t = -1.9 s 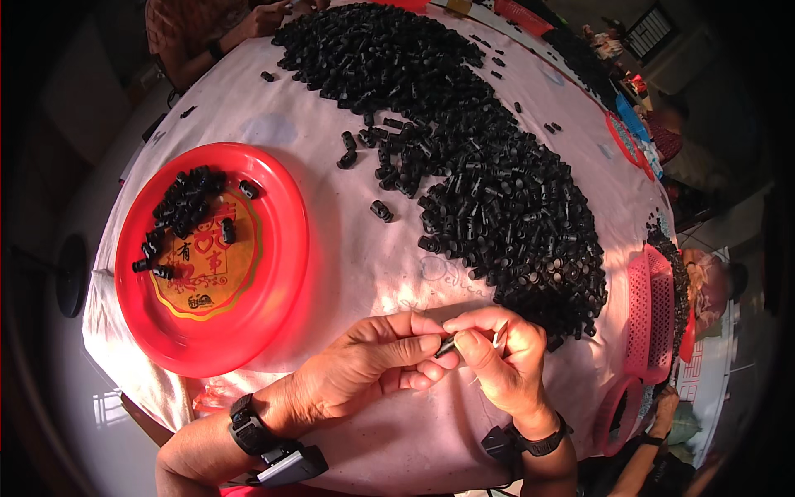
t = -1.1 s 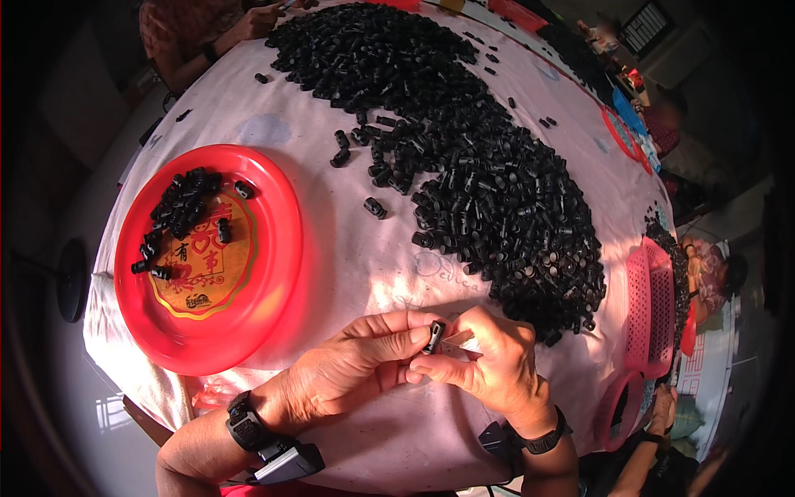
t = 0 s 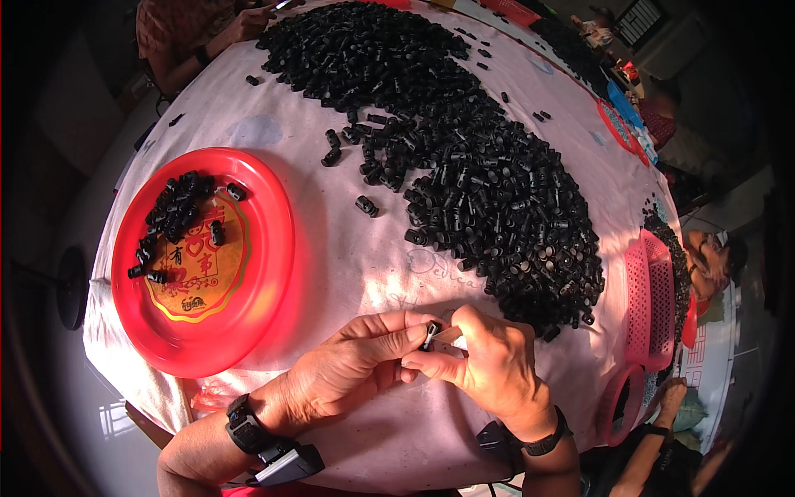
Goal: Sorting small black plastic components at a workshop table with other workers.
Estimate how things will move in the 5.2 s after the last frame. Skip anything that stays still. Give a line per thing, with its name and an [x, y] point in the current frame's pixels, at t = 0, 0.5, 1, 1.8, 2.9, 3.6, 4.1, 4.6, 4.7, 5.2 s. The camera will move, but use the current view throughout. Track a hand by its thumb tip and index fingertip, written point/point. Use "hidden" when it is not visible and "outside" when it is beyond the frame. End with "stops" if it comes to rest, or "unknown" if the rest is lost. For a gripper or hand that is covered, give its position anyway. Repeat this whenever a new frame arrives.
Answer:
small black plastic component: [429, 335] [429, 336] [428, 336] [437, 319] [428, 333] stops
small metal trimming blade with white wrapped handle: [451, 335] [452, 339] [451, 335] [493, 331] [462, 364] [450, 336] stops
right hand: [409, 357]/[452, 338] [405, 361]/[451, 342] [410, 354]/[459, 343] [450, 324]/[451, 313] [416, 356]/[444, 341] [404, 360]/[445, 335] [404, 359]/[448, 338] [406, 356]/[448, 338] [406, 356]/[446, 337] [402, 361]/[445, 336]

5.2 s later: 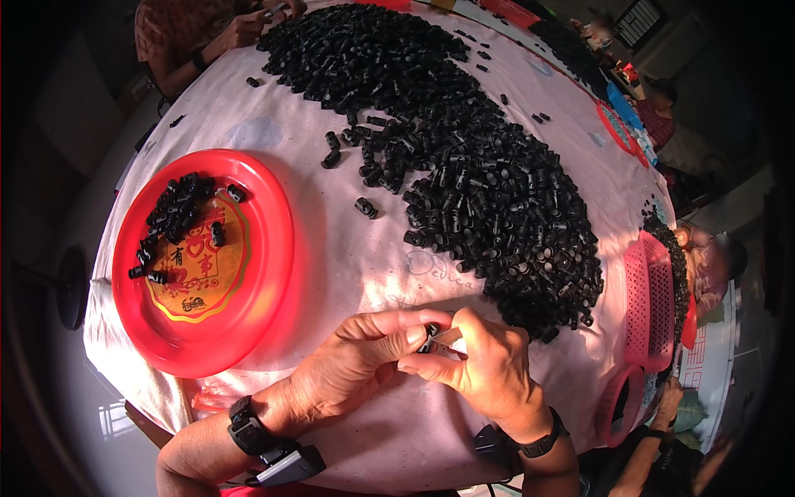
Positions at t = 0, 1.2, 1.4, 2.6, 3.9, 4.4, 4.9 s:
small black plastic component: hidden hidden hidden [484, 290] [465, 298] [462, 297] [457, 325]
small metal trimming blade with white wrapped handle: [450, 337] [485, 342] [511, 317] [510, 298] [497, 312] [497, 311] [501, 338]
right hand: [400, 362]/[443, 337] [440, 338]/[437, 326] [476, 304]/[476, 302] [467, 296]/[483, 281] [454, 308]/[466, 291] [454, 308]/[467, 292] [440, 339]/[467, 304]

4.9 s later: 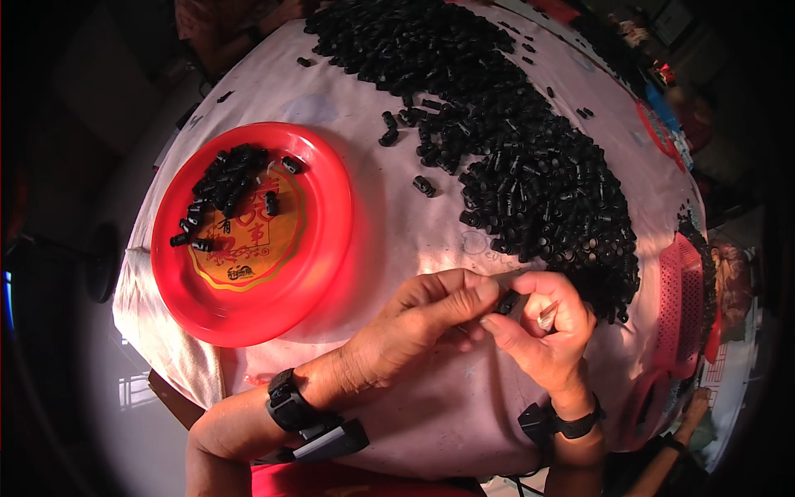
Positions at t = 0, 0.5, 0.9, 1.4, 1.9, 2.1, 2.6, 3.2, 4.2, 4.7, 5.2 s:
small black plastic component: [507, 302] [486, 312] [492, 296] [488, 301] [487, 307] stops
small metal trimming blade with white wrapped handle: [547, 318] [538, 319] [544, 307] [532, 322] [510, 311] [509, 310] [506, 311] [502, 313] [496, 321] [505, 313] [503, 314]
left hand: [488, 280]/[497, 292] [479, 296]/[491, 307] [474, 287]/[489, 286] [474, 294]/[491, 290] [476, 293]/[501, 289] [478, 293]/[502, 292] [478, 295]/[498, 294] stops
right hand: [489, 316]/[516, 283] [493, 318]/[493, 287] [505, 296]/[504, 289] [494, 308]/[498, 301] [460, 334]/[496, 307] [460, 333]/[499, 307] [459, 330]/[505, 313] [455, 332]/[505, 321] [455, 334]/[498, 321] [454, 334]/[501, 315] [457, 333]/[503, 314]

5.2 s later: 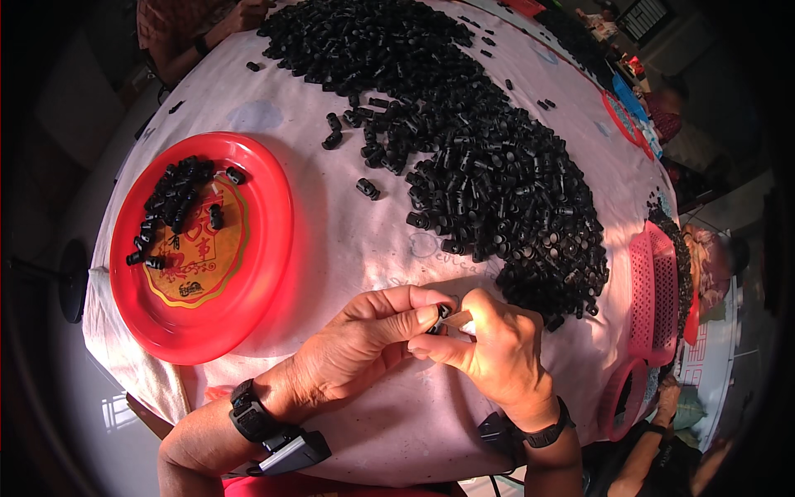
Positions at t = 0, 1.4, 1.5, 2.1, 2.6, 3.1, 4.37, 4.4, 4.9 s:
small metal trimming blade with white wrapped handle: [461, 321] [488, 332] [488, 332] [464, 318] stops
right hand: [412, 342]/[461, 321] [438, 335]/[449, 288] [434, 338]/[451, 293] [419, 338]/[457, 313] [420, 335]/[465, 315] stops

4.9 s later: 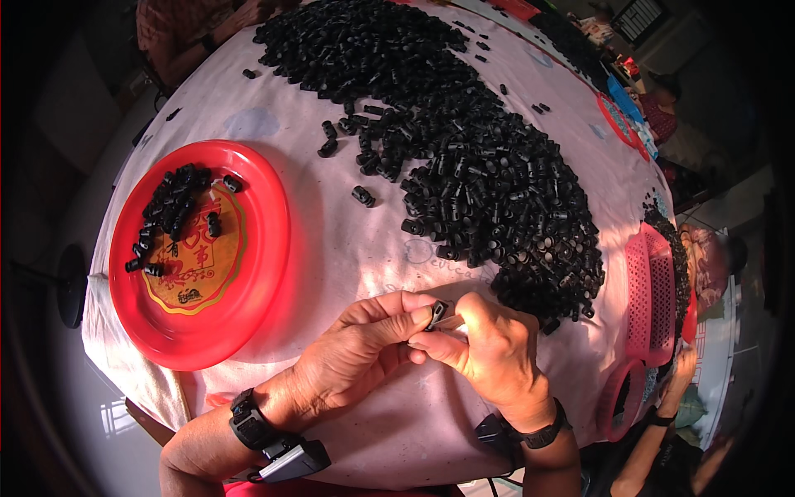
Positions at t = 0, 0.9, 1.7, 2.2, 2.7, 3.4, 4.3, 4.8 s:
small black plastic component: hidden hidden hidden hidden [453, 251] [430, 291] [429, 322] [429, 319]
small metal trimming blade with white wrapped handle: [453, 323] [452, 325] [495, 322] [496, 274] [477, 258] [465, 293] [482, 311] [484, 318]
left hand: [420, 312]/[436, 305] [418, 311]/[437, 306] [424, 321]/[443, 317] [139, 231]/[194, 201] [331, 349]/[353, 332] [415, 291]/[425, 294] [409, 316]/[432, 319] [409, 312]/[434, 317]
right hand: [413, 342]/[457, 323] [414, 340]/[454, 324] [451, 307]/[455, 297] [483, 279]/[495, 268] [454, 264]/[468, 245] [437, 297]/[444, 280] [441, 313]/[431, 294] [437, 326]/[430, 291]

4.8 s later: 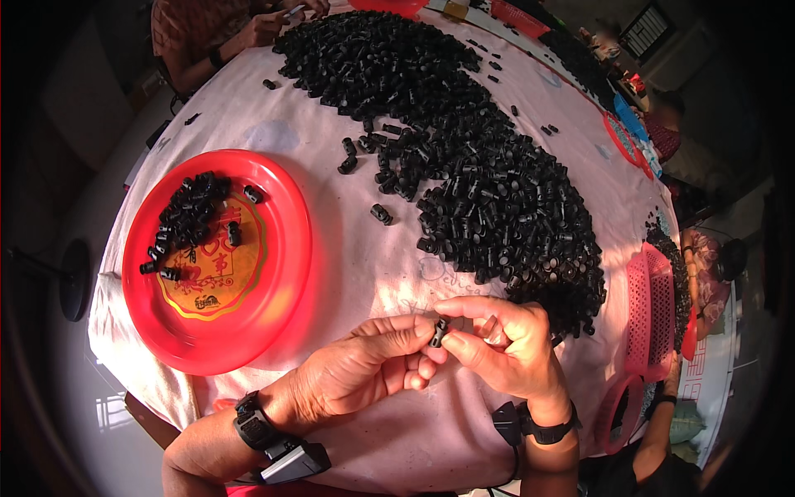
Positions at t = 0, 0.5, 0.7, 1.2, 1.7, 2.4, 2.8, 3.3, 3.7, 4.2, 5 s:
small black plastic component: [439, 332] [433, 326] [434, 328] [431, 328] [431, 324] [429, 323] [427, 324] [427, 324] [425, 311] [429, 329] [430, 329]
small metal trimming blade with white wrapped handle: [489, 331] [477, 336] [478, 338] [455, 328] [452, 326] [448, 326] [447, 327] [449, 326] [463, 334] [481, 336] [482, 340]
left hand: [420, 324]/[442, 330] [418, 318]/[440, 316] [416, 319]/[438, 316] [418, 322]/[442, 313] [415, 318]/[437, 314] [415, 316]/[434, 314] [413, 317]/[433, 314] [414, 314]/[435, 312] [407, 305]/[429, 300] [413, 318]/[435, 310] [412, 324]/[437, 314]
right hand: [446, 338]/[440, 306] [439, 346]/[434, 300] [432, 348]/[443, 313] [411, 352]/[457, 327] [413, 345]/[457, 322] [410, 344]/[454, 326] [410, 347]/[453, 327] [410, 346]/[451, 328] [427, 336]/[439, 318] [439, 338]/[441, 307] [429, 354]/[453, 327]

